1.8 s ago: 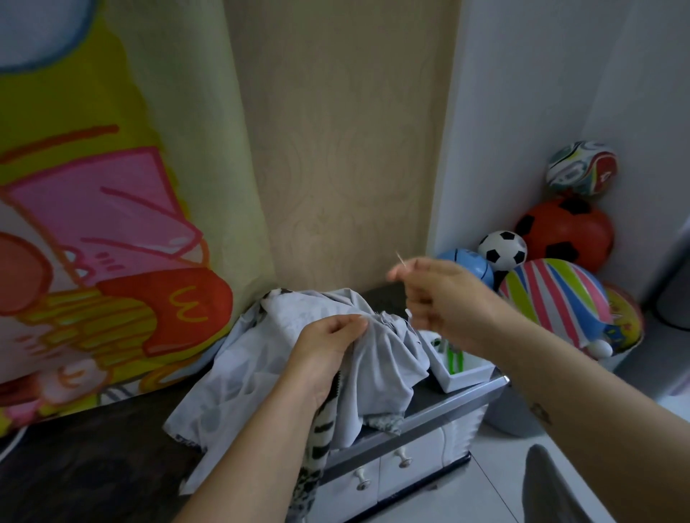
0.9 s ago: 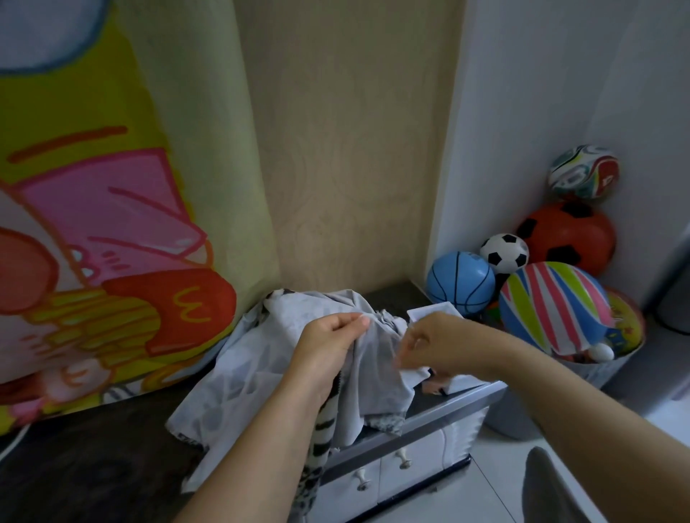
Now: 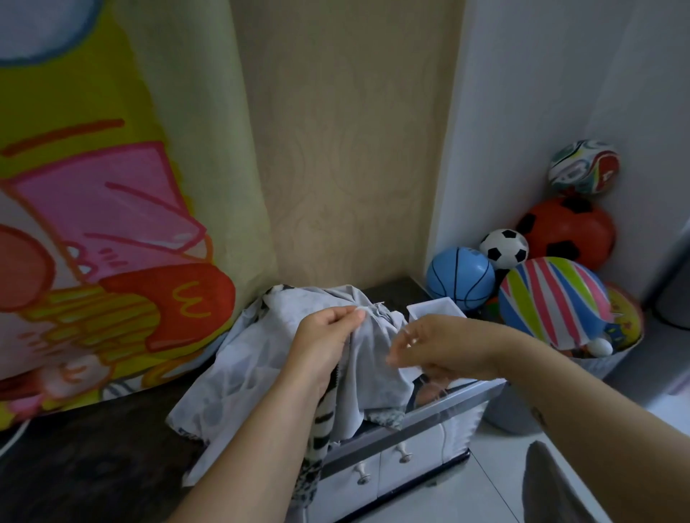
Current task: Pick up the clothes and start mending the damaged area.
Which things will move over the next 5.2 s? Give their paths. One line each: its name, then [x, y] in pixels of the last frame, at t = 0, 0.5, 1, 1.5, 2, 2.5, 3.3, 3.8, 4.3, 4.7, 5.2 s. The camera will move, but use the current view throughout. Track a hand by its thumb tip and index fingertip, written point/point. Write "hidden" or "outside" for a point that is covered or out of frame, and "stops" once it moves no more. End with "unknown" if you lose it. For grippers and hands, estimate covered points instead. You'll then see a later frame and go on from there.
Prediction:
sewing needle with white thread: [390, 358] [386, 299] [408, 282] [388, 311] [395, 306] [405, 320] [386, 341] [381, 342] [376, 338] [370, 327] [364, 325]
left hand: [364, 309]/[369, 313] [366, 312]/[371, 317] [362, 311]/[367, 316] [367, 323]/[370, 324] [368, 324]/[370, 324] [371, 334]/[372, 334] [364, 333]/[367, 337] [363, 333]/[364, 334] [366, 333]/[369, 335] [355, 324]/[359, 326] [359, 322]/[364, 326]
right hand: [386, 363]/[387, 366] [377, 302]/[386, 308] [372, 318]/[378, 325] [374, 335]/[376, 325] [390, 311]/[397, 319] [405, 316]/[395, 331] [382, 343]/[379, 359] [375, 343]/[375, 358] [372, 336]/[372, 354] [368, 332]/[373, 332] [364, 338]/[361, 330]

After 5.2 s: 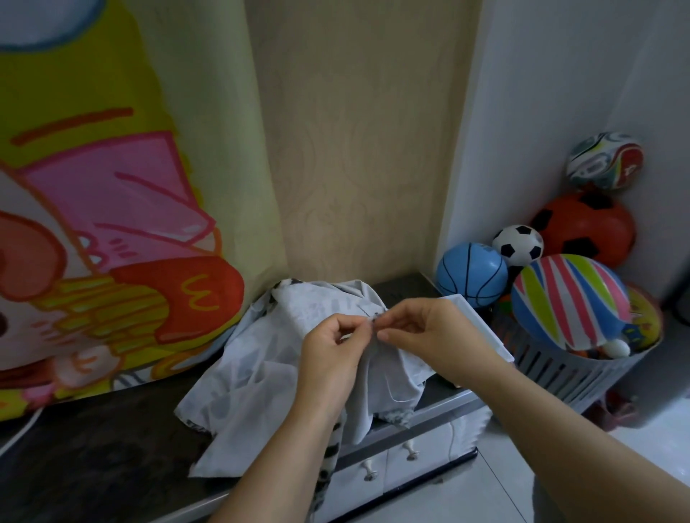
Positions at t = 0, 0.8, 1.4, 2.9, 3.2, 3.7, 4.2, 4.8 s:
light gray garment with black patterned trim: [290, 348] [291, 348] [291, 347] [291, 348] [292, 347] [288, 345] [290, 341] [321, 350]
sewing needle with white thread: [375, 320] [433, 253] [416, 294] [428, 257] [404, 275] [397, 312] [395, 315] [403, 269]
left hand: [370, 317]/[375, 322] [383, 332]/[386, 335] [378, 339]/[381, 342] [380, 331]/[383, 335] [381, 330]/[386, 335] [368, 316]/[373, 322] [374, 307]/[378, 311] [381, 287]/[378, 285]
right hand: [375, 334]/[372, 326] [417, 265]/[411, 268] [429, 299]/[425, 298] [423, 255]/[427, 262] [400, 271]/[409, 276] [396, 321]/[406, 321] [393, 325]/[398, 324] [407, 281]/[417, 286]

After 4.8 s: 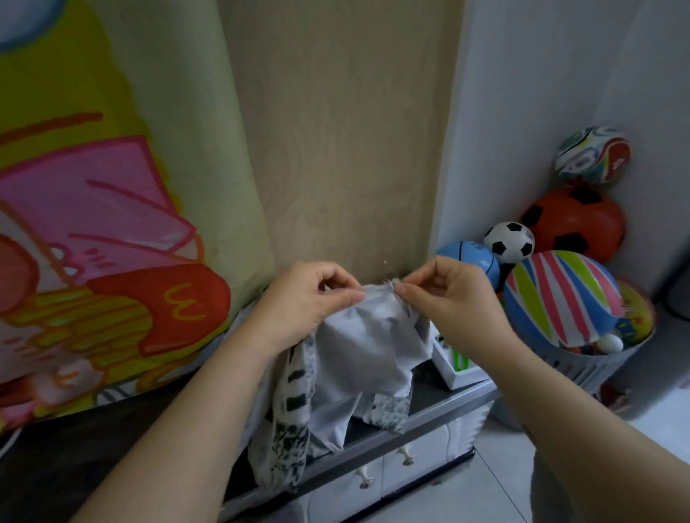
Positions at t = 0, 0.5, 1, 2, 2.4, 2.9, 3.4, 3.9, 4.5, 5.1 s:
light gray garment with black patterned trim: [307, 361] [286, 362] [284, 361] stops
sewing needle with white thread: [390, 274] [407, 349] [401, 354] [398, 354] [383, 342] [487, 225] [400, 327] [413, 361] [397, 298] [401, 380]
left hand: [368, 293]/[365, 291] [388, 364]/[389, 365] [383, 362]/[384, 362] [387, 357]/[390, 357] [379, 344]/[385, 343] [379, 334]/[381, 336] [382, 334]/[385, 337] [372, 323]/[375, 326] [369, 321]/[373, 327] [365, 320]/[368, 323]
right hand: [395, 286]/[406, 291] [413, 360]/[418, 361] [408, 349]/[398, 350] [404, 346]/[395, 350] [387, 350]/[379, 340] [465, 236]/[469, 237] [382, 340]/[393, 342] [407, 378]/[399, 379] [397, 292]/[404, 308] [393, 388]/[397, 394]

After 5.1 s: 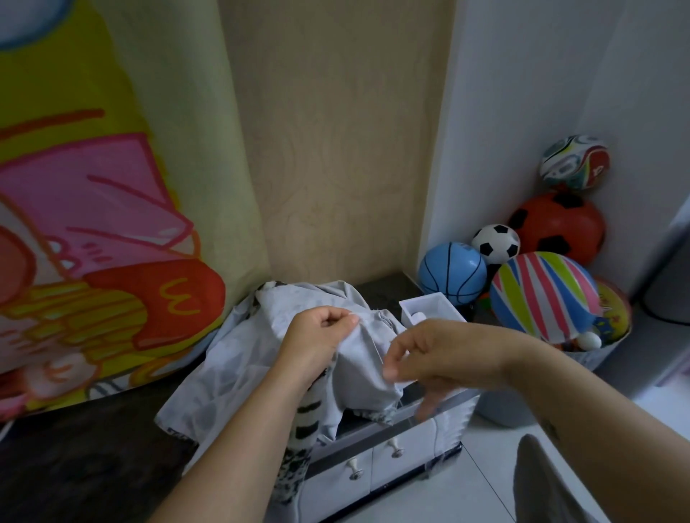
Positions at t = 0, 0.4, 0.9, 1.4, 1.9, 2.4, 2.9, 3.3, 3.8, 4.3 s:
sewing needle with white thread: [389, 369] [375, 323] [405, 304] [408, 302] [393, 339] [391, 343] [379, 334] [377, 330] [360, 333] [359, 329]
left hand: [356, 314]/[359, 317] [363, 315]/[365, 318] [361, 318]/[364, 320] [360, 326]/[364, 327] [355, 325]/[358, 330] [358, 328]/[358, 329] [364, 330]/[366, 332] [368, 318]/[368, 323] [357, 317]/[365, 322] [354, 318]/[364, 322]
right hand: [382, 376]/[386, 382] [363, 324]/[374, 333] [389, 307]/[392, 306] [390, 313]/[396, 314] [385, 338]/[375, 350] [381, 341]/[376, 353] [376, 349]/[372, 336] [370, 327]/[366, 338] [360, 335]/[356, 333] [364, 338]/[356, 330]

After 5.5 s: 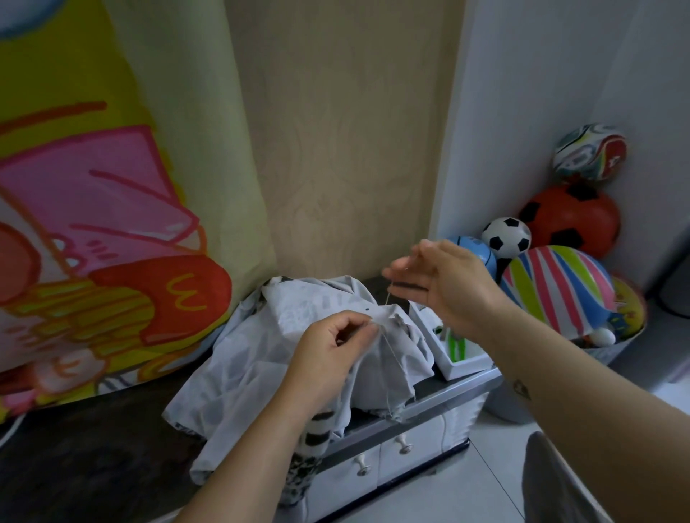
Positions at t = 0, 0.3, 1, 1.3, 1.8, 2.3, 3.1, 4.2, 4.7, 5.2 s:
sewing needle with white thread: [420, 247] [416, 275] [388, 292] [430, 228] [402, 252] [402, 316] [391, 325] [368, 323] [391, 267] [391, 259]
left hand: [378, 323]/[384, 330] [375, 325]/[381, 329] [378, 329]/[381, 335] [380, 329]/[384, 334] [384, 326]/[388, 334] [379, 333]/[383, 335] [374, 333]/[376, 334] [371, 322]/[378, 325] [363, 317]/[371, 323] [359, 316]/[367, 325]
right hand: [420, 241]/[408, 254] [425, 278]/[426, 280] [390, 305]/[395, 304] [422, 243]/[425, 246] [401, 260]/[408, 263] [398, 330]/[402, 326] [400, 322]/[385, 327] [367, 325]/[362, 323] [393, 264]/[388, 273] [386, 255]/[398, 271]

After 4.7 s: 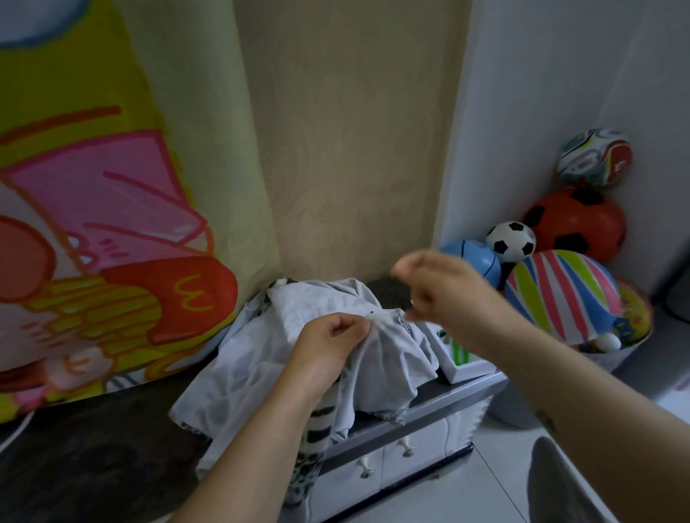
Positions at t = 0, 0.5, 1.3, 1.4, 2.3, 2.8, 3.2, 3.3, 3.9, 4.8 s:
light gray garment with black patterned trim: [287, 349] [285, 348] [284, 350] [284, 349] [285, 348] [282, 349] [282, 348] [280, 348] [283, 347] [270, 346]
sewing needle with white thread: [396, 270] [396, 261] [375, 313] [387, 285] [384, 303] [394, 314] [404, 296] [397, 300] [397, 319] [385, 293]
left hand: [367, 318]/[375, 324] [364, 318]/[372, 326] [364, 316]/[370, 320] [361, 317]/[368, 323] [367, 313]/[375, 317] [362, 315]/[367, 317] [364, 321]/[368, 320] [359, 322]/[365, 323] [368, 338]/[374, 335] [353, 321]/[364, 325]
right hand: [398, 266]/[392, 276] [391, 258]/[403, 274] [370, 310]/[377, 320] [384, 283]/[391, 295] [365, 317]/[375, 325] [378, 325]/[380, 328] [381, 323]/[387, 325] [391, 311]/[395, 315] [385, 330]/[386, 323] [373, 317]/[387, 324]

